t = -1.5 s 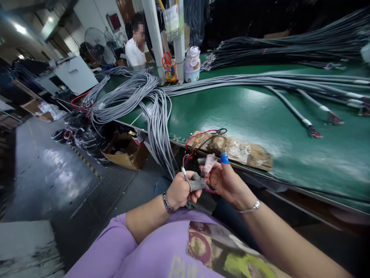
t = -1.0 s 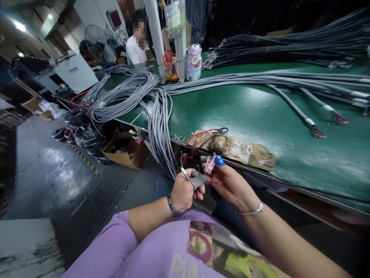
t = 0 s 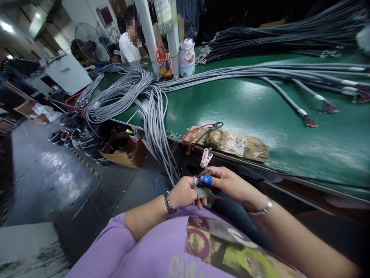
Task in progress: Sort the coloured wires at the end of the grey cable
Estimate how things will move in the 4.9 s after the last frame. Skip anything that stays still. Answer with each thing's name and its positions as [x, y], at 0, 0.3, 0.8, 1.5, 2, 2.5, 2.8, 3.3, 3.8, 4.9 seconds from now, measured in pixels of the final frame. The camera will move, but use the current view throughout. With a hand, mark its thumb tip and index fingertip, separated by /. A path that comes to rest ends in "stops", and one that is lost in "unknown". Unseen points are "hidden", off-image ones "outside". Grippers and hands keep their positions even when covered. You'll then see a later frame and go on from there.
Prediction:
grey cable with coloured wire ends: [195, 181] [182, 173] [181, 176] [180, 176] [177, 175] [179, 167] [184, 160] [184, 160] [185, 161] [181, 175]
left hand: [215, 193]/[206, 198] [203, 175]/[198, 182] [202, 177]/[200, 185] [198, 176]/[197, 186] [196, 174]/[194, 184] [202, 174]/[197, 182] [205, 171]/[203, 176] [203, 171]/[200, 177] [204, 172]/[200, 177] [201, 176]/[196, 186]
right hand: [201, 178]/[202, 185] [214, 180]/[209, 175] [202, 172]/[206, 178] [194, 173]/[198, 178] [201, 171]/[204, 178] [208, 157]/[203, 164] [216, 149]/[202, 162] [212, 148]/[205, 158] [215, 148]/[205, 159] [199, 179]/[201, 180]

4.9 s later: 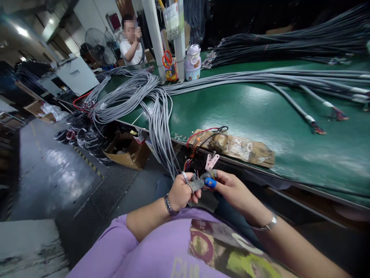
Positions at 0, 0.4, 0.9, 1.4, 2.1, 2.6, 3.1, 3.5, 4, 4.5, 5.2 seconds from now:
grey cable with coloured wire ends: [185, 177] [185, 178] [186, 181] [180, 176] [187, 168] [180, 173] [184, 169] [185, 173] [198, 186] [189, 179] [180, 176]
left hand: [205, 179]/[200, 189] [205, 183]/[200, 191] [205, 183]/[199, 192] [200, 178]/[196, 186] [210, 172]/[207, 178] [202, 173]/[198, 182] [206, 170]/[203, 178] [206, 173]/[202, 182] [218, 197]/[207, 204] [209, 182]/[204, 191] [199, 175]/[198, 185]
right hand: [203, 182]/[205, 183] [217, 173]/[214, 175] [203, 181]/[205, 184] [217, 168]/[210, 176] [217, 153]/[208, 163] [216, 156]/[209, 163] [215, 156]/[207, 161] [220, 156]/[208, 163] [202, 183]/[204, 188] [207, 180]/[209, 185] [211, 171]/[211, 179]

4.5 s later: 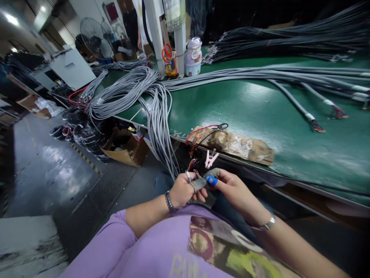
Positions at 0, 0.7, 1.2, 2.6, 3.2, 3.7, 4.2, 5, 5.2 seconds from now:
grey cable with coloured wire ends: [188, 176] [178, 173] [186, 165] [188, 171] [197, 181] [189, 176] [181, 174] [183, 175] [181, 171]
left hand: [208, 179]/[203, 188] [198, 172]/[196, 182] [209, 170]/[208, 176] [209, 170]/[206, 180] [217, 188]/[208, 196] [209, 179]/[204, 186] [200, 173]/[198, 181] [202, 175]/[199, 184] [203, 172]/[201, 181]
right hand: [206, 178]/[208, 182] [211, 169]/[210, 177] [219, 151]/[206, 163] [219, 149]/[203, 160] [203, 177]/[202, 181] [207, 177]/[208, 180] [204, 173]/[207, 178] [205, 170]/[206, 175] [222, 154]/[211, 163]

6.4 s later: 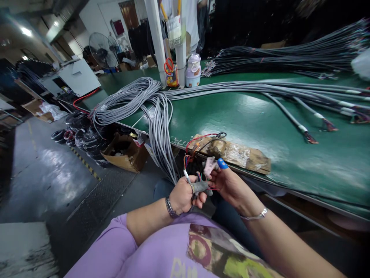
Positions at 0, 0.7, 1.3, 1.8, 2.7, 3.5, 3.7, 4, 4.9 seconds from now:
grey cable with coloured wire ends: [187, 175] [185, 172] [187, 170] [184, 175] [188, 183] [183, 180] [188, 179] [191, 180] [181, 181]
left hand: [209, 182]/[205, 188] [208, 179]/[206, 187] [208, 178]/[205, 184] [206, 181]/[205, 188] [207, 186]/[203, 192] [202, 180]/[201, 188] [207, 178]/[206, 186] [210, 179]/[207, 189] [199, 179]/[198, 189]
right hand: [217, 159]/[210, 167] [214, 162]/[213, 172] [215, 156]/[206, 164] [220, 159]/[207, 166] [202, 181]/[201, 182] [220, 162]/[208, 169] [217, 157]/[206, 166] [217, 156]/[204, 167] [203, 180]/[204, 183]

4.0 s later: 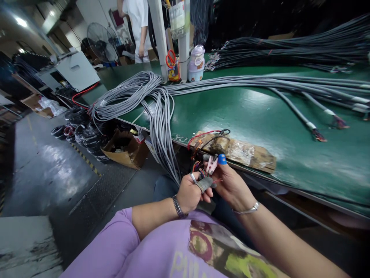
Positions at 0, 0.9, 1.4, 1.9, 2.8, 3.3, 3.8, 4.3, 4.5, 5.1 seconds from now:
grey cable with coloured wire ends: [193, 178] [182, 179] [187, 176] [189, 177] [187, 183] [182, 180] [190, 179] [193, 180] [190, 182] [195, 194]
left hand: [213, 177]/[209, 186] [201, 177]/[199, 187] [207, 174]/[206, 182] [209, 174]/[209, 183] [207, 181]/[204, 188] [200, 177]/[201, 185] [209, 177]/[209, 184] [213, 177]/[211, 185] [207, 179]/[206, 188] [210, 198]/[210, 202]
right hand: [220, 154]/[206, 165] [205, 178]/[206, 181] [220, 157]/[208, 164] [222, 154]/[207, 161] [207, 178]/[207, 181] [211, 171]/[210, 178] [223, 159]/[204, 164] [222, 155]/[207, 162] [227, 158]/[212, 165] [206, 196]/[205, 189]

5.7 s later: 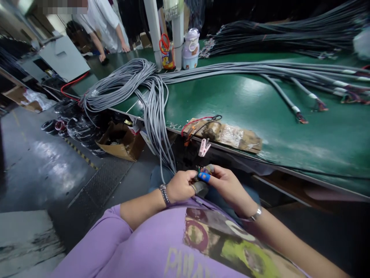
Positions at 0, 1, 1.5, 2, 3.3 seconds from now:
grey cable with coloured wire ends: [194, 178] [186, 174] stops
left hand: [208, 188]/[200, 186] [200, 174]/[197, 182] [198, 170]/[196, 178] [202, 176]/[198, 182] [202, 175]/[196, 181]
right hand: [199, 175]/[202, 176] [194, 167]/[197, 170] [199, 165]/[197, 165] [196, 168]/[199, 172] [194, 166]/[196, 169]

